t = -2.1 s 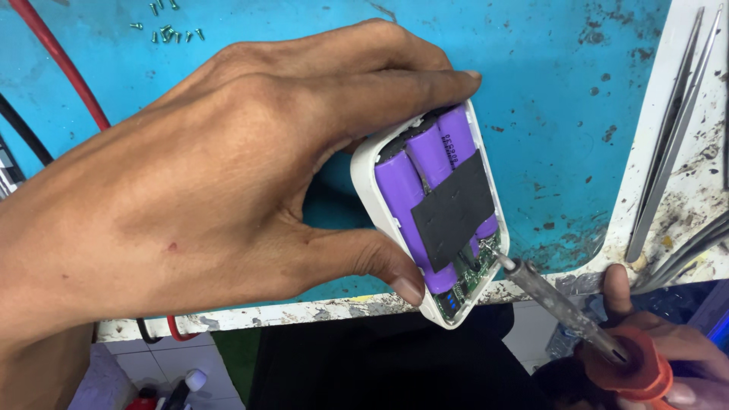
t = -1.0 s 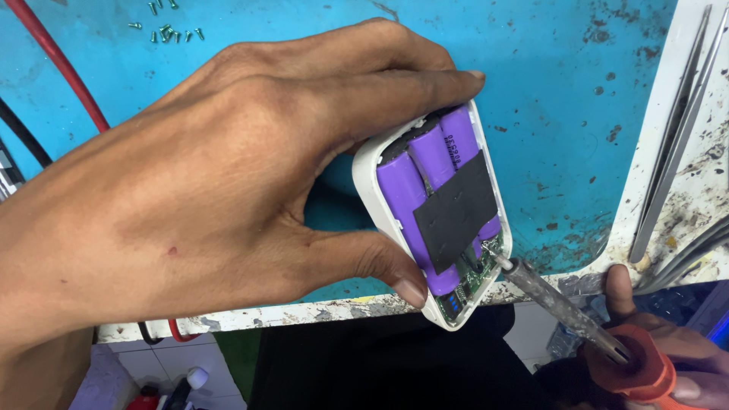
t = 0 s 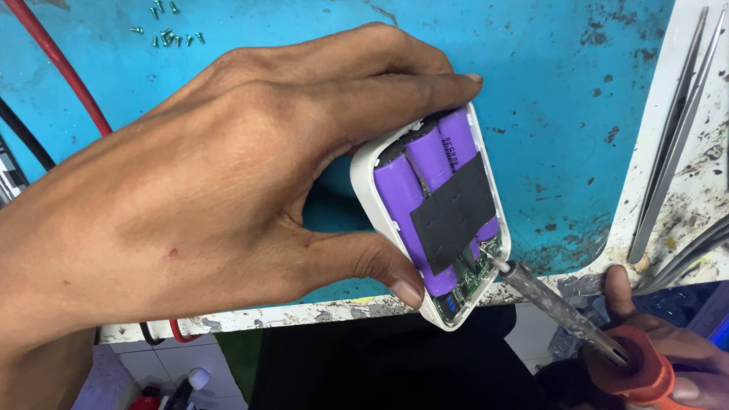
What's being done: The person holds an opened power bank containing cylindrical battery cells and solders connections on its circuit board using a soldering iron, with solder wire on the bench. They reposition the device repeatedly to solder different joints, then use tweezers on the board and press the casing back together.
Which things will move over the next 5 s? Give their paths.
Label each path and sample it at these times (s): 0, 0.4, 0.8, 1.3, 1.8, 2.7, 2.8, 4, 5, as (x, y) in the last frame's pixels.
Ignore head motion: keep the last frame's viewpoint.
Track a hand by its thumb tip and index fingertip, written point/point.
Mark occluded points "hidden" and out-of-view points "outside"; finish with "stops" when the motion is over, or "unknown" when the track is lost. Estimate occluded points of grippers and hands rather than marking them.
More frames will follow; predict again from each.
opened white power bank with purple cells: (436, 214) (436, 215) (436, 214) (437, 215) (437, 214) (436, 214) (436, 214) (428, 274) (395, 283)
soldering iron with orange handle: (623, 359) (621, 359) (620, 358) (621, 360) (624, 361) (625, 362) (627, 361) (655, 365) (553, 370)
left hand: (408, 293)/(454, 89) (404, 287)/(451, 92) (406, 289)/(452, 98) (406, 287)/(453, 95) (405, 289)/(446, 99) (409, 289)/(447, 100) (406, 290)/(448, 97) (457, 337)/(481, 151) (341, 338)/(333, 321)
right hand: (680, 376)/(638, 385) (679, 375)/(633, 380) (675, 375)/(646, 384) (679, 378)/(641, 383) (680, 377)/(631, 379) (682, 378)/(637, 382) (683, 378)/(637, 383) (656, 367)/(611, 369) (607, 346)/(569, 351)

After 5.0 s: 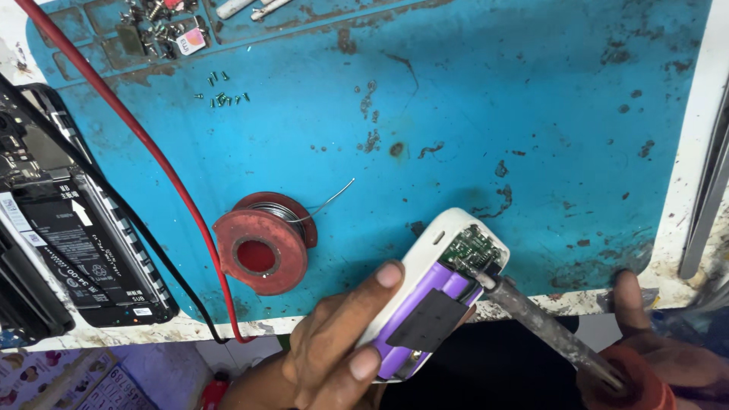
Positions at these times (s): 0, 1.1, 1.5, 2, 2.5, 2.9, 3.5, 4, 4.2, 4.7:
soldering iron with orange handle: (617, 383) (624, 378) (628, 378) (633, 378) (631, 377) (631, 376) (658, 376) (719, 329) (718, 323) (720, 321)
left hand: (380, 348)/(371, 335) (388, 335)/(377, 329) (380, 336)/(379, 317) (380, 338)/(376, 322) (381, 334)/(377, 323) (384, 331)/(379, 326) (399, 312)/(384, 288) (471, 353)/(394, 254) (473, 356)/(404, 257) (479, 361)/(404, 251)
right hand: (682, 361)/(637, 363) (679, 361)/(639, 363) (676, 360)/(637, 360) (672, 358)/(634, 357) (667, 356)/(630, 354) (664, 355)/(627, 352) (669, 351)/(631, 347) (677, 340)/(639, 334) (675, 335)/(637, 329) (677, 335)/(642, 328)

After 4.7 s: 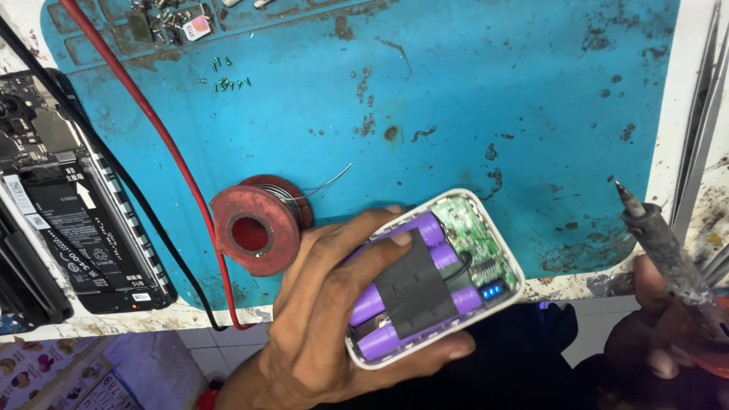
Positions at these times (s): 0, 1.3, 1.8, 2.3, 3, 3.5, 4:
opened white power bank with purple cells: (427, 278) (447, 221) (459, 232) (464, 228) (414, 218) (399, 209) (401, 213)
soldering iron with orange handle: (711, 313) (706, 317) (723, 308) outside outside hidden hidden
left hand: (472, 343)/(398, 231) (475, 341)/(401, 180) (488, 339)/(374, 156) (496, 352)/(388, 144) (420, 287)/(381, 146) (406, 263)/(381, 131) (415, 272)/(381, 136)
right hand: (669, 328)/(635, 322) (657, 337)/(626, 328) (666, 332)/(636, 322) (695, 325)/(663, 314) outside unknown

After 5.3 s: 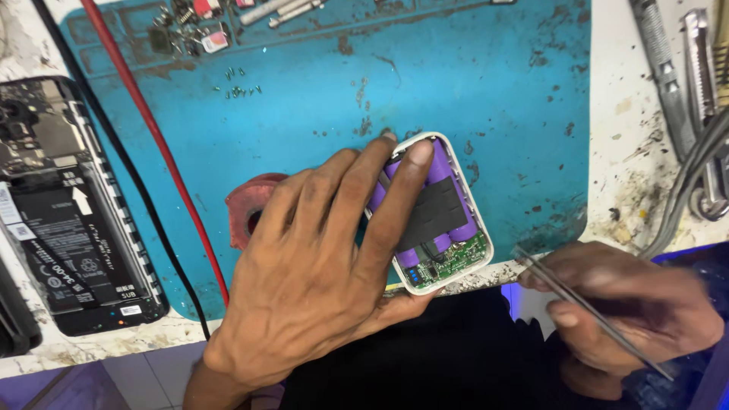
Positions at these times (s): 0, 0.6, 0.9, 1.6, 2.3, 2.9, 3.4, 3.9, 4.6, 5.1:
opened white power bank with purple cells: (431, 214) (431, 212) (431, 213) (431, 213) (430, 212) (431, 213) (429, 212) (430, 213) (432, 212) (427, 238)
metal tweezers: (592, 312) (552, 315) (557, 314) (555, 312) (557, 318) (565, 320) (577, 329) (574, 322) (615, 303) (541, 272)
left hand: (434, 300)/(412, 151) (446, 292)/(425, 157) (448, 289)/(425, 158) (449, 283)/(423, 155) (451, 274)/(421, 155) (449, 276)/(421, 159) (437, 251)/(468, 177) (419, 240)/(472, 207) (438, 300)/(457, 189) (419, 281)/(385, 175)
right hand: (563, 298)/(587, 274) (512, 303)/(529, 285) (535, 332)/(535, 302) (526, 336)/(524, 288) (520, 310)/(523, 295) (540, 321)/(529, 300) (544, 321)/(530, 300) (551, 331)/(543, 303) (591, 322)/(586, 284) (458, 294)/(517, 258)

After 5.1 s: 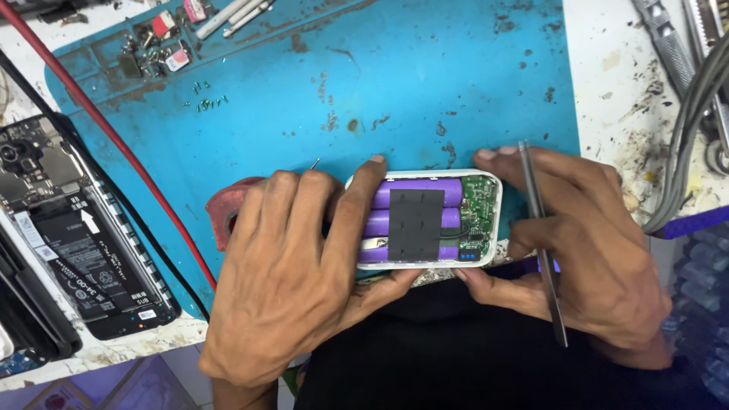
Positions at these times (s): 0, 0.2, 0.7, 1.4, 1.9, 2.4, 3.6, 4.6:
opened white power bank with purple cells: (421, 221) (420, 221) (419, 221) (417, 223) (416, 223) (415, 223) (419, 248) (436, 233)
metal tweezers: (543, 245) (546, 242) (550, 240) (547, 242) (547, 242) (544, 242) (596, 276) (591, 247)
left hand: (416, 265)/(367, 162) (417, 267)/(369, 163) (414, 265)/(370, 164) (412, 265)/(370, 170) (411, 265)/(369, 169) (411, 269)/(368, 170) (408, 280)/(364, 177) (428, 276)/(380, 175)
right hand: (462, 275)/(518, 233) (466, 275)/(524, 238) (468, 275)/(541, 248) (462, 274)/(537, 247) (460, 274)/(534, 245) (459, 273)/(528, 243) (459, 312)/(561, 262) (487, 296)/(571, 245)

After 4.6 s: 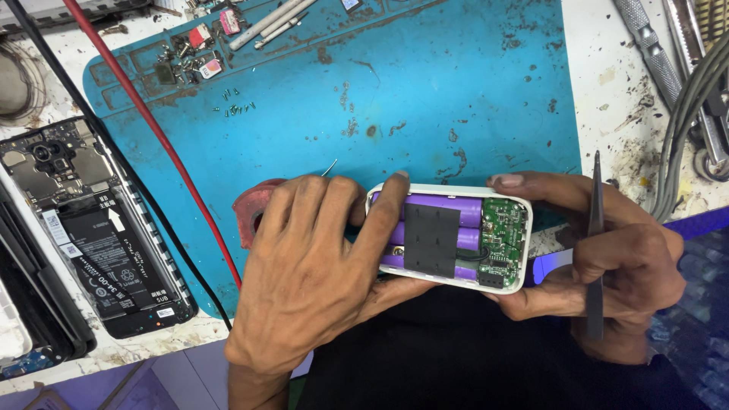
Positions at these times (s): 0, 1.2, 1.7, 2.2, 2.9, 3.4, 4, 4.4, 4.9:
opened white power bank with purple cells: (447, 236) (445, 276) (455, 291) (495, 208) (496, 246) (485, 281) (491, 283) (494, 288) (493, 292)
metal tweezers: (596, 245) (540, 157) stops
left hand: (438, 277)/(393, 180) (443, 313)/(392, 208) (455, 319)/(398, 213) (469, 297)/(452, 254) (484, 290)/(497, 287) (459, 284)/(482, 317) (459, 283)/(486, 321) (453, 283)/(492, 321) (466, 294)/(501, 338)
right hand: (495, 296)/(574, 246) (503, 355)/(528, 225) (504, 390)/(470, 190) (592, 166)/(440, 136) (613, 277)/(419, 200) (518, 321)/(419, 219) (556, 322)/(428, 231) (575, 331)/(431, 237) (603, 350)/(433, 248)

